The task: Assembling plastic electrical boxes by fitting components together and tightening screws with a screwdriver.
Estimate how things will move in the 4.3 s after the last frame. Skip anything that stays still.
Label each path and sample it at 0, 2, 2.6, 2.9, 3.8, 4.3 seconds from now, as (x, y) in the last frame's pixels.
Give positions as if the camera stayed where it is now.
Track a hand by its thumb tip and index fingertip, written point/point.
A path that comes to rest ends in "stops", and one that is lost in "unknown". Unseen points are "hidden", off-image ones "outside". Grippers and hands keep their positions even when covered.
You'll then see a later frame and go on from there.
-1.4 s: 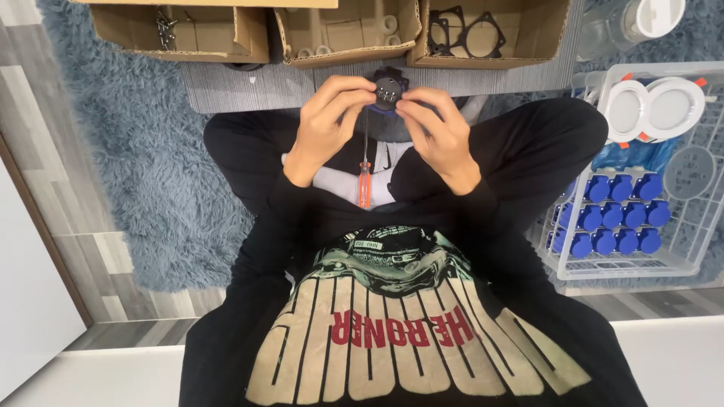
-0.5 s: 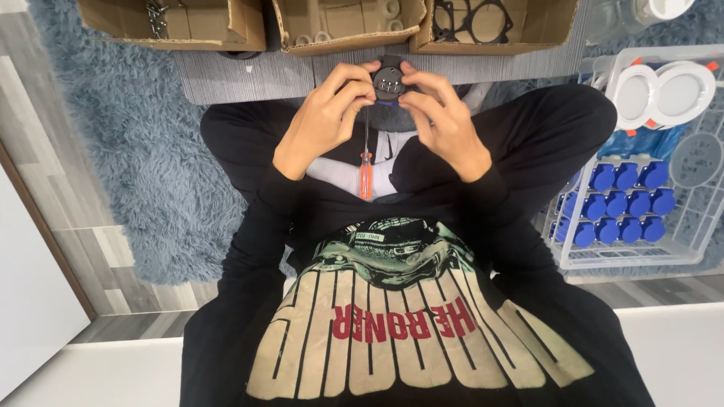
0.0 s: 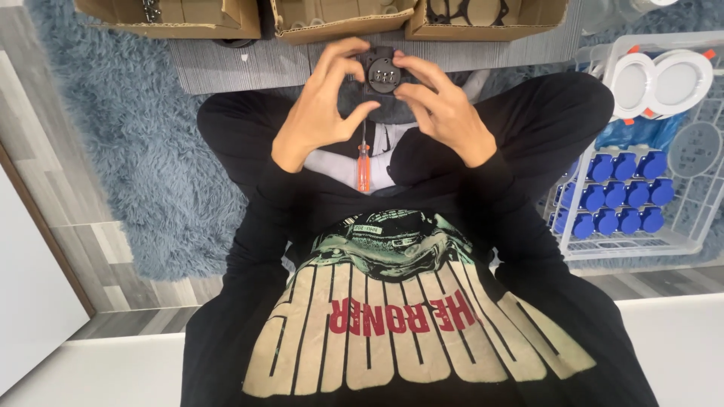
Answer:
blue and black socket with flip lid: (382, 75) (351, 137) (354, 143) (358, 158) (381, 164) (337, 150)
white plastic electrical box: hidden hidden (470, 91) (399, 141) (405, 162) (361, 147)
left hand: (374, 108)/(359, 83) (350, 151)/(344, 106) (365, 165)/(347, 114) (378, 182)/(360, 135) (385, 187)/(384, 149) (355, 160)/(336, 93)

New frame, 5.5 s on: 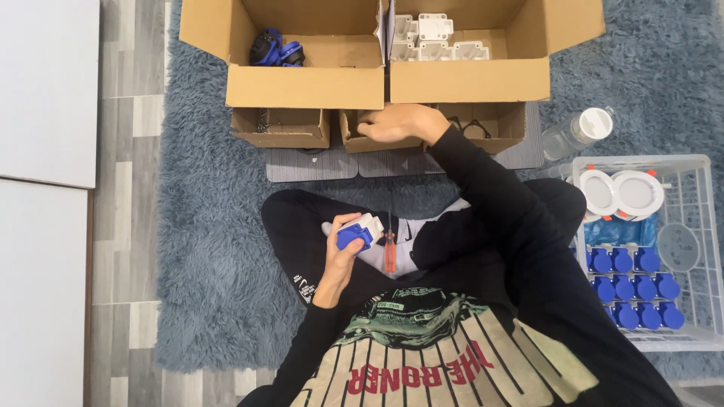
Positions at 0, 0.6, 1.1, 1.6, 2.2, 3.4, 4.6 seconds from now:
blue and black socket with flip lid: (353, 237) (362, 236) (365, 237) (367, 237) (370, 238) (370, 237) (360, 229)
white plastic electrical box: (370, 227) (379, 229) (381, 228) (382, 230) (385, 231) (386, 230) (378, 221)
left hand: (366, 239)/(359, 215) (375, 235)/(368, 218) (378, 236)/(371, 218) (378, 236)/(372, 218) (381, 237)/(374, 218) (381, 234)/(379, 217) (365, 223)/(368, 207)
right hand: (358, 125)/(370, 126) (354, 119)/(363, 122) (370, 116)/(394, 115) (392, 122)/(398, 111) (389, 92)/(388, 93) (385, 136)/(385, 129) (424, 201)/(417, 187)

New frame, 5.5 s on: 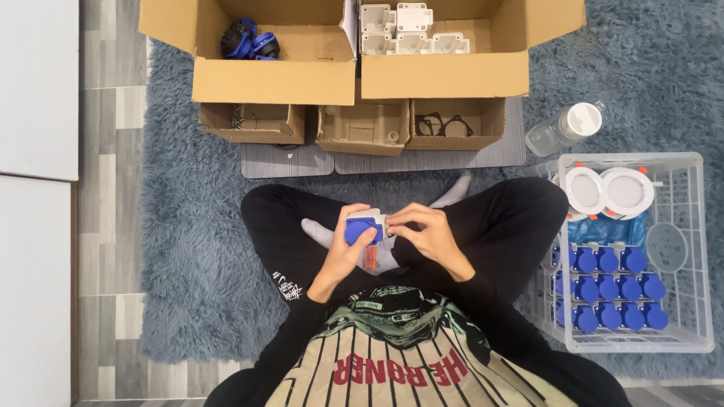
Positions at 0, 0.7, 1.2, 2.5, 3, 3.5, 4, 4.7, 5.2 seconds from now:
blue and black socket with flip lid: (361, 232) (376, 224) (370, 162) (366, 150) stops
white plastic electrical box: (371, 219) (374, 206) (359, 168) (367, 161) stops
orange-handled screwdriver: (371, 256) (371, 256) (366, 241) (252, 104) (218, 109) (234, 100) (198, 111) (345, 129) (429, 173)
small metal screw: hidden hidden hidden hidden hidden hidden hidden (267, 132) (334, 183)
left hand: (374, 228)/(367, 207) (394, 228)/(375, 192) (383, 179)/(363, 147) (373, 216)/(364, 199) (374, 218)/(369, 203) (375, 220)/(368, 209) (377, 219)/(370, 206) (289, 179)/(282, 155) (334, 188)/(333, 179)
right hand: (387, 231)/(386, 223) (398, 201)/(391, 202) (365, 270)/(362, 234) (311, 99)/(311, 70) (268, 103)/(269, 84) (277, 88)/(268, 55) (245, 102)/(234, 82) (421, 112)/(436, 96) (479, 160)/(487, 148)

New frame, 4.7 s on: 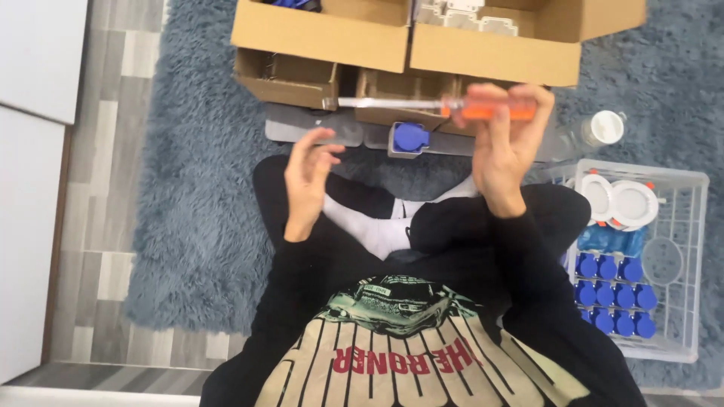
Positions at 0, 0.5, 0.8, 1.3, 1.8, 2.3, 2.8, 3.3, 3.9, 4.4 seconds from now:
orange-handled screwdriver: (466, 109) (503, 169) (515, 173) (533, 154) (536, 92) (507, 80) (497, 77) (492, 75) (494, 90) (495, 81)
small metal screw: (329, 104) (369, 168) (372, 173) (389, 184) (424, 125) (419, 132) stops
left hand: (332, 158)/(327, 132) (372, 174)/(372, 164) (377, 178)/(379, 170) (396, 189)/(399, 183) (425, 158)/(414, 129) (420, 156)/(413, 133) stops
right hand: (498, 107)/(515, 93) (533, 164)/(541, 154) (539, 171)/(550, 156) (529, 160)/(576, 111) (518, 75)/(547, 56) (480, 87)/(484, 47) (425, 75)/(481, 29) (443, 83)/(467, 28) (465, 101)/(454, 23) (416, 80)/(470, 23)

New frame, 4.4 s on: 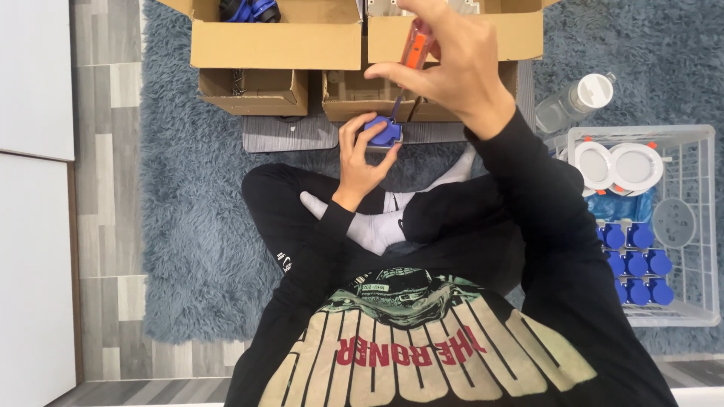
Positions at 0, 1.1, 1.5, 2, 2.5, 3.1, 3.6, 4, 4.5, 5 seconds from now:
blue and black socket with flip lid: (384, 132) (384, 133) (383, 132) (382, 133) (384, 134) (384, 134) (384, 135) (385, 147) (393, 139) (401, 131)
orange-handled screwdriver: (414, 54) (410, 62) (408, 58) (406, 65) (410, 61) (407, 64) (403, 40) (311, 76) (290, 91) (275, 83)
left hand: (397, 145)/(384, 123) (397, 146)/(384, 124) (397, 146)/(384, 124) (397, 147)/(384, 125) (397, 147)/(384, 126) (398, 146)/(384, 126) (398, 146)/(384, 126) (398, 153)/(383, 137) (398, 161)/(386, 137) (398, 162)/(384, 137)
right hand: (365, 67)/(401, 1) (420, 78)/(382, 3) (378, 72)/(392, 18) (419, 76)/(386, 10) (376, 66)/(395, 17) (397, 91)/(389, 26) (405, 41)/outside (315, 85)/(317, 55) (294, 103)/(292, 77) (279, 96)/(276, 67)

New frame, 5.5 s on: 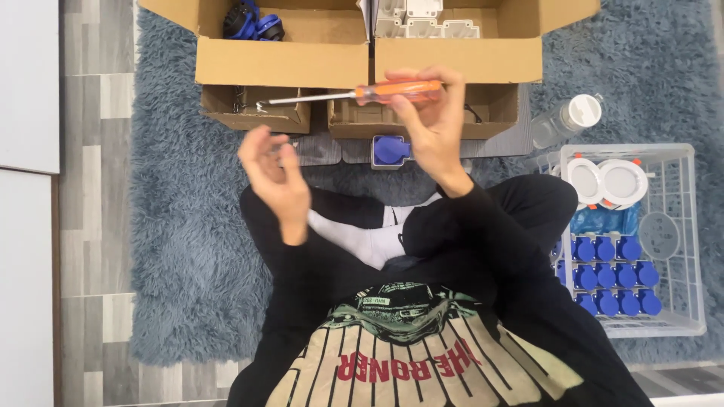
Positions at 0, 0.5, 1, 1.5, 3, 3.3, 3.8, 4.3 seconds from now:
orange-handled screwdriver: (376, 93) (399, 101) (410, 98) (433, 105) (488, 122) (501, 118) (467, 124) (447, 122)
small metal screw: (261, 107) (279, 111) (280, 103) (305, 109) (363, 150) (397, 167) stops
left hand: (292, 148)/(267, 128) (285, 119)/(279, 102) (278, 108)/(274, 97) (302, 124)/(300, 112) (357, 157)/(360, 147) (392, 178)/(385, 139) (403, 172)/(393, 143) (403, 166)/(392, 144)
right hand: (393, 103)/(420, 75) (417, 111)/(447, 88) (429, 106)/(456, 84) (452, 115)/(485, 93) (506, 123)/(551, 82) (513, 117)/(579, 69) (469, 129)/(510, 86) (435, 133)/(464, 81)

